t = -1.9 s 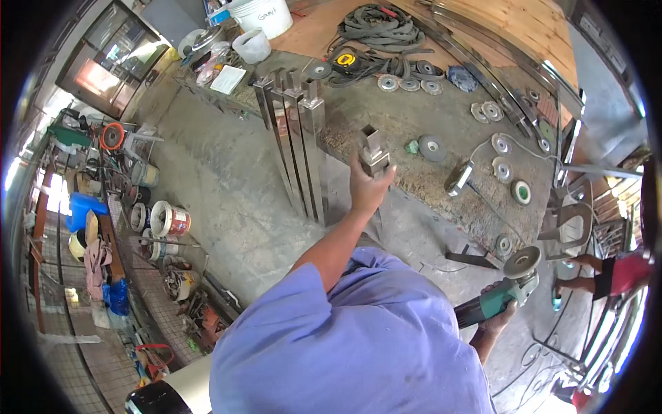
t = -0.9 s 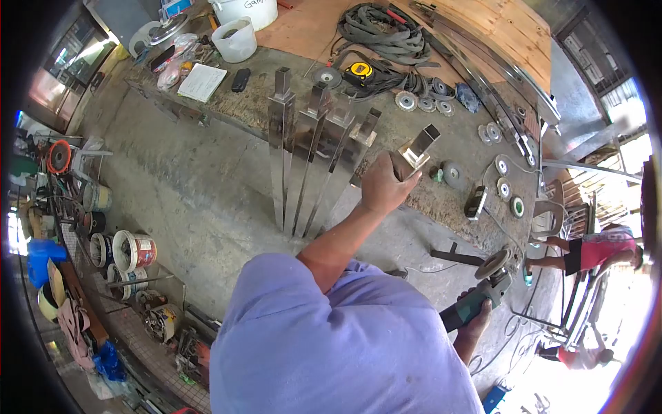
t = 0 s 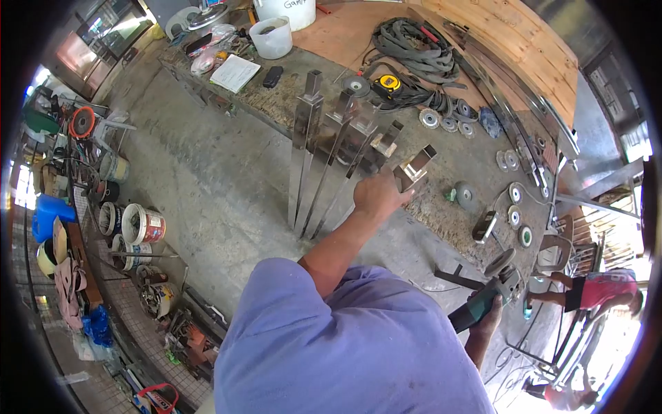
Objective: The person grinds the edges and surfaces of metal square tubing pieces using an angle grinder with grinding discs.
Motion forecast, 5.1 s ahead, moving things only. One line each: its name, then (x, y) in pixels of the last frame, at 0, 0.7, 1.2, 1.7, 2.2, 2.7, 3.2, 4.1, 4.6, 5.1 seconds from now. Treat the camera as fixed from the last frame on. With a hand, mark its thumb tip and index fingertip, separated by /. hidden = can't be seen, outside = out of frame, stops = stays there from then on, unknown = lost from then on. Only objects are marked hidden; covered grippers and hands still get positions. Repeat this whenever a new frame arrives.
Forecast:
green angle grinder: (485, 297) (470, 286) (457, 282) (470, 243) (467, 234) (451, 270) (499, 307) (506, 362) (524, 329) (543, 280)
square steel tube with narrow end: (401, 182) (385, 184) stops
square steel tube with narrow end: (343, 166) (343, 166) (343, 166) (340, 154) (311, 192) (288, 205) (409, 279) (466, 260) (482, 258) (492, 254)
left hand: (409, 195)/(385, 176) (390, 193)/(370, 170) (352, 138)/(342, 129) (373, 123)/(362, 111) (325, 172)/(323, 155) (286, 173)/(287, 166) (488, 258)/(478, 234) (506, 240)/(503, 242) (524, 247)/(517, 232) (520, 246)/(525, 230)
right hand: (499, 297)/(489, 285) (489, 286)/(478, 272) (468, 290)/(458, 265) (477, 253)/(465, 232) (479, 237)/(464, 220) (445, 276)/(463, 252) (497, 314)/(507, 296) (511, 361)/(514, 353) (518, 335)/(532, 320) (536, 292)/(551, 265)

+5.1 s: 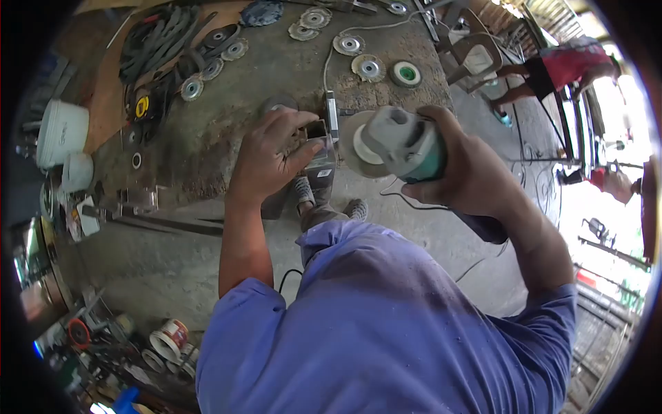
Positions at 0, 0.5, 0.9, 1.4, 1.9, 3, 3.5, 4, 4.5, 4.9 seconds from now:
green angle grinder: (419, 157) (391, 149) (382, 135) (381, 143) (390, 150) (379, 130) (375, 129) (365, 115) (384, 151) (400, 169)
left hand: (323, 146)/(311, 117) (326, 147)/(313, 121) (324, 150)/(312, 120) (313, 156)/(309, 120) (314, 155)/(310, 121) (387, 212)/(403, 193) (372, 129)/(446, 128) (367, 114)/(441, 117) (387, 156)/(455, 148) (416, 173)/(462, 167)
right hand: (414, 192)/(421, 117) (392, 178)/(402, 122) (387, 165)/(389, 103) (385, 168)/(386, 103) (395, 178)/(393, 112) (386, 160)/(378, 96) (398, 151)/(373, 95) (392, 131)/(365, 81) (411, 171)/(383, 117) (432, 192)/(394, 128)

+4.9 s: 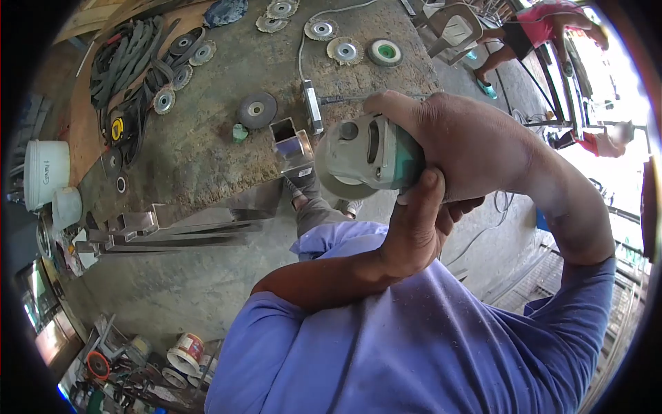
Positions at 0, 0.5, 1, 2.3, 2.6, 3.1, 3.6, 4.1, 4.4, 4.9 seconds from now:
green angle grinder: (395, 157) (368, 122) (369, 127) (392, 157) (372, 161) (363, 161) (389, 156) (430, 136) (472, 171) (469, 203)
square steel tube with narrow end: (299, 169) (299, 169) (299, 169) (322, 155) (318, 150) (315, 149) (333, 145) (324, 149) (317, 163) (297, 167)
left hand: (414, 163)/(462, 147) (368, 123)/(446, 115) (374, 127)/(448, 121) (392, 189)/(390, 148) (362, 159)/(375, 131) (335, 163)/(357, 133) (363, 153)/(372, 135) (371, 158)/(347, 137) (316, 189)/(295, 161) (331, 160)/(303, 146)
right hand: (433, 179)/(383, 113) (402, 135)/(353, 81) (398, 146)/(357, 87) (410, 203)/(384, 119) (389, 212)/(362, 123) (386, 212)/(356, 121) (401, 210)/(379, 120) (437, 177)/(435, 109) (456, 193)/(470, 148) (456, 224)/(472, 177)

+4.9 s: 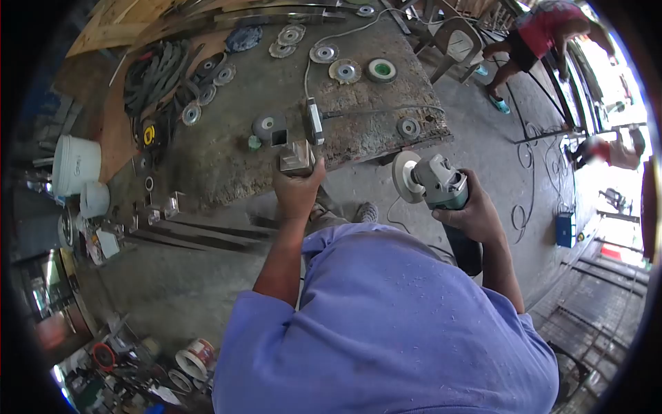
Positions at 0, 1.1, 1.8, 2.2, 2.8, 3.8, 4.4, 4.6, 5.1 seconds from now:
green angle grinder: (449, 195) (322, 151) (334, 149) (340, 144) (412, 192) (335, 147) (331, 155) (333, 153) (400, 144)
square steel tube with narrow end: (299, 171) (312, 160) (313, 159) (316, 161) (322, 173) (315, 159) (315, 155) (318, 155) (317, 161)
left hand: (322, 161)/(300, 150) (325, 174)/(301, 160) (322, 172)/(300, 160) (326, 175)/(303, 160) (335, 173)/(312, 155) (325, 165)/(300, 153) (327, 166)/(299, 152) stops
right hand: (434, 214)/(453, 172) (332, 192)/(313, 126) (345, 194)/(324, 126) (350, 178)/(334, 117) (407, 230)/(410, 158) (344, 188)/(330, 124) (343, 195)/(325, 128) (345, 193)/(327, 127) (397, 179)/(406, 121)

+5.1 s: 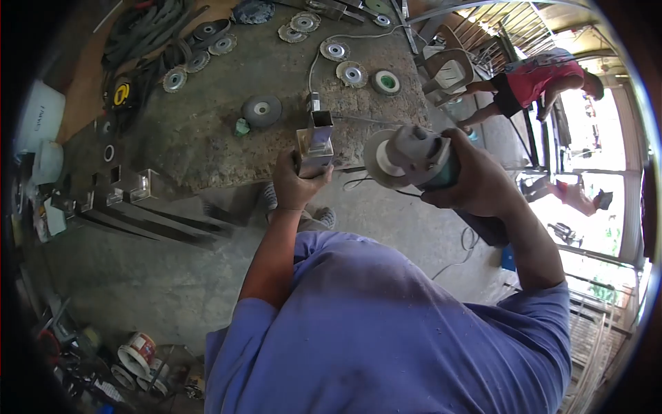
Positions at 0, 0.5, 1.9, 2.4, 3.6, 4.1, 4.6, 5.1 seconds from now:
green angle grinder: (434, 166) (452, 212) (447, 230) (451, 234) (452, 236) (431, 254) (441, 227) (447, 155)
square steel tube with narrow end: (313, 160) (299, 172) (277, 186) (290, 182) hidden (267, 4) (254, 2) outside
left hand: (330, 170)/(301, 150) (323, 175)/(302, 163) (293, 181)/(280, 167) (317, 177)/(295, 162) unknown
right hand: (428, 198)/(441, 145) (461, 210)/(450, 180) (465, 233)/(442, 211) (470, 237)/(449, 216) (472, 237)/(459, 219) (456, 247)/(442, 232) (470, 226)/(454, 212) (478, 159)/(454, 136)

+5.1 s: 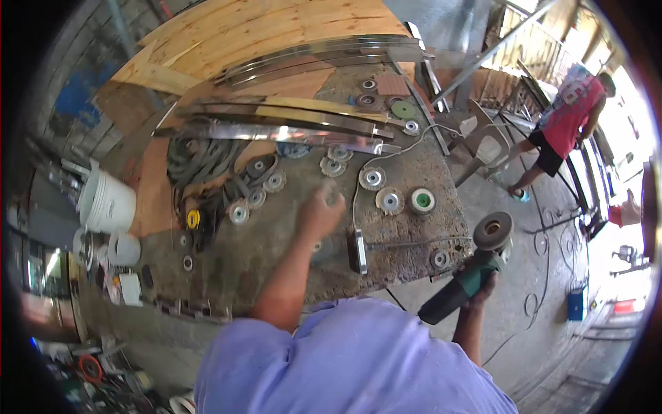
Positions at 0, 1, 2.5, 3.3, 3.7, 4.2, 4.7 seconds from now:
green angle grinder: (471, 276) (473, 351) (423, 374) (471, 356) (508, 345) (458, 324) (427, 297)
square steel tube with narrow end: (210, 317) (210, 317) (214, 335) (332, 328) (365, 300) (358, 297) (358, 300)
left hand: (340, 199)/(330, 187) (257, 314)/(241, 309) (209, 332)/(201, 329) (344, 338)/(338, 326) (378, 312)/(372, 298) (369, 314)/(364, 293) (369, 315)/(363, 298)
right hand: (497, 276)/(478, 254) (494, 355)/(478, 329) (445, 380)/(428, 351) (492, 360)/(477, 333) (516, 348)/(512, 323) (458, 347)/(462, 300) (427, 320)/(427, 274)

